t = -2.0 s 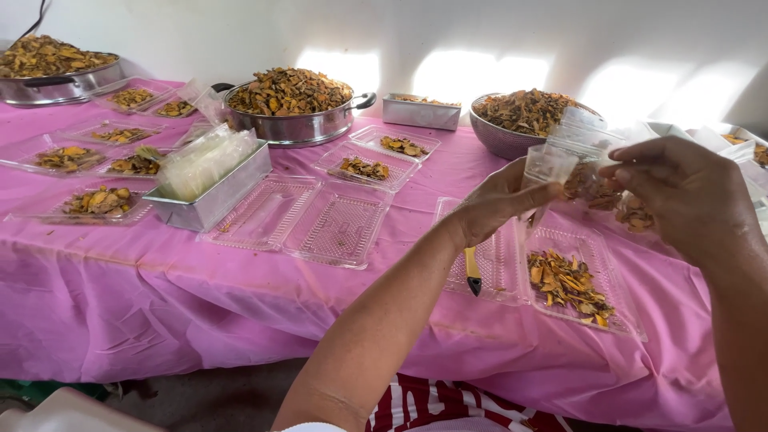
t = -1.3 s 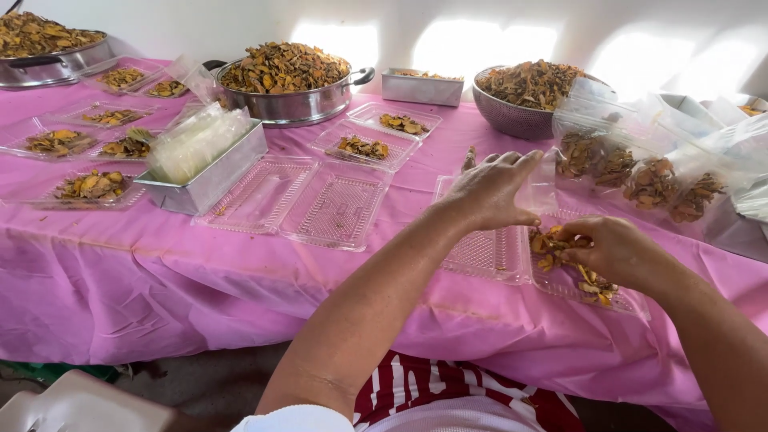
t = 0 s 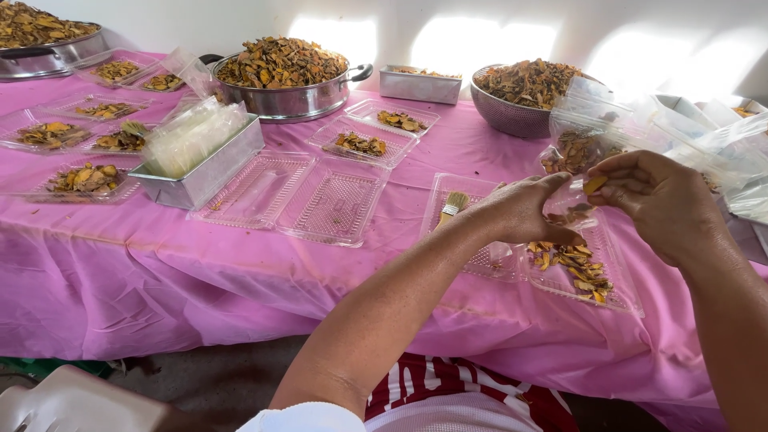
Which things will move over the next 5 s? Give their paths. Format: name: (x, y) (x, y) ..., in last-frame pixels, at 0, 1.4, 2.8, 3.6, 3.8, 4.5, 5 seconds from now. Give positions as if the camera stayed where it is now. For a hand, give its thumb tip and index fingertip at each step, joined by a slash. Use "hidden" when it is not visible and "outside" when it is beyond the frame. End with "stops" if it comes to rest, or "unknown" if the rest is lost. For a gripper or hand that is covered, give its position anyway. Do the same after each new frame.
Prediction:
small clear plastic bag: (564, 206) (549, 201) (557, 192) (540, 136) (533, 132) (570, 188) (584, 198)
bunch of dried yellow-brown slices: (594, 185) (569, 269) stops
left hand: (583, 243)/(575, 177) (555, 241)/(552, 166) (580, 231)/(564, 162) (553, 136)/(541, 101) (549, 135)/(522, 94) (587, 237)/(566, 142) (599, 240)/(582, 153)
right hand: (596, 200)/(594, 178) (579, 232)/(573, 224) (565, 207)/(560, 205) outside unknown

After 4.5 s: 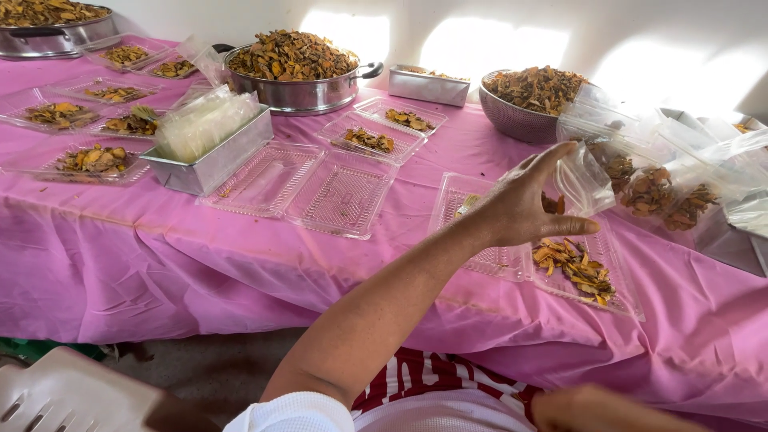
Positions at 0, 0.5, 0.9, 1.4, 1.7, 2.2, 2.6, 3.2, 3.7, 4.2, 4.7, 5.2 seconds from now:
small clear plastic bag: (578, 188) (593, 197) (569, 163) (563, 163) (574, 184) (550, 205) (555, 210) (562, 202) (575, 184) (522, 162) (560, 201) (565, 205)
bunch of dried yellow-brown slices: (575, 268) (575, 268) (575, 268) (575, 268) (575, 268) (557, 251) (588, 212) (579, 201) (562, 199) (520, 183) (603, 195) (596, 194)
left hand: (594, 235)/(577, 143) (606, 238)/(592, 154) (593, 151)/(583, 139) (590, 163)/(563, 125) (583, 231)/(574, 151) (549, 248)/(547, 169) (556, 250)/(547, 171) (577, 245)/(558, 179) (590, 226)/(569, 148) (548, 162)/(524, 124) (560, 241)/(558, 153) (577, 248)/(559, 172)
right hand: (574, 422)/(558, 431) (655, 159)/(648, 153) (579, 234)/(590, 150) (552, 231)/(571, 164) (578, 253)/(581, 216) (555, 253)/(541, 245) (586, 212)/(581, 198) (579, 196)/(579, 177) (621, 163)/(614, 146) (576, 282)/(554, 263) (599, 211)/(593, 197) (593, 199)/(594, 176)

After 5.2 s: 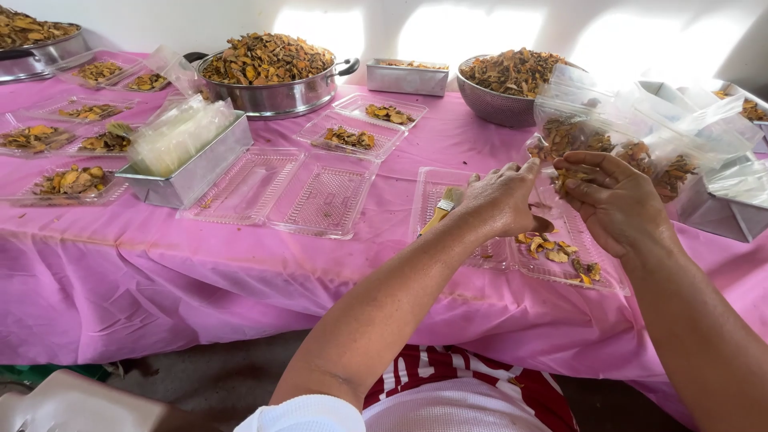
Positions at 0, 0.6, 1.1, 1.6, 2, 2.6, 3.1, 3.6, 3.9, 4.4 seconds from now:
small clear plastic bag: (542, 192) (545, 184) (544, 184) (547, 171) (561, 176) (573, 168) (559, 170) (534, 185) (534, 186) (549, 195)
bunch of dried yellow-brown slices: (566, 181) (562, 184) (558, 187) (530, 182) hidden hidden hidden hidden hidden hidden
left hand: (558, 234)/(535, 159) (564, 226)/(533, 145) (563, 226)/(539, 148) (568, 206)/(538, 138) (585, 227)/(572, 177) (598, 216)/(573, 126) (577, 213)/(545, 121) (547, 222)/(528, 137) (545, 224)/(530, 139) (563, 233)/(540, 155)
right hand: (570, 184)/(570, 161) (564, 194)/(560, 172) (570, 185)/(565, 161) (574, 154)/(570, 149) (554, 186)/(550, 190) (571, 187)/(564, 186) (603, 170)/(583, 166) (543, 256)/(524, 250) (549, 247)/(535, 239) (577, 188)/(569, 183)

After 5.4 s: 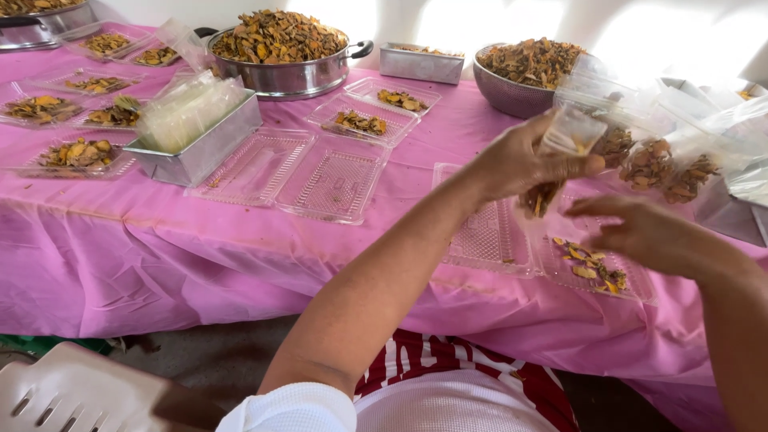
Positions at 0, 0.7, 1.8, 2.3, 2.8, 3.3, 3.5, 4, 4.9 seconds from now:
small clear plastic bag: (557, 158) (562, 175) (569, 185) (567, 181) (542, 152) (551, 180) (559, 181) (546, 171) (552, 174)
bunch of dried yellow-brown slices: (541, 194) (550, 184) (560, 194) (562, 189) (529, 178) (540, 187) (546, 189) (534, 184) (539, 183)
left hand: (586, 167)/(556, 110) (578, 216)/(557, 124) (582, 228)/(571, 144) (588, 217)/(570, 162) (568, 162)/(548, 114) (569, 223)/(552, 132) (576, 223)/(563, 136) (570, 207)/(549, 131) (574, 211)/(549, 130)
right hand: (585, 238)/(565, 211) (570, 243)/(555, 240) (602, 168)/(603, 154) (618, 166)/(608, 149) (554, 242)/(541, 231) (588, 194)/(591, 188) (590, 167)/(589, 151) (621, 260)/(593, 229) (601, 278)/(587, 271)

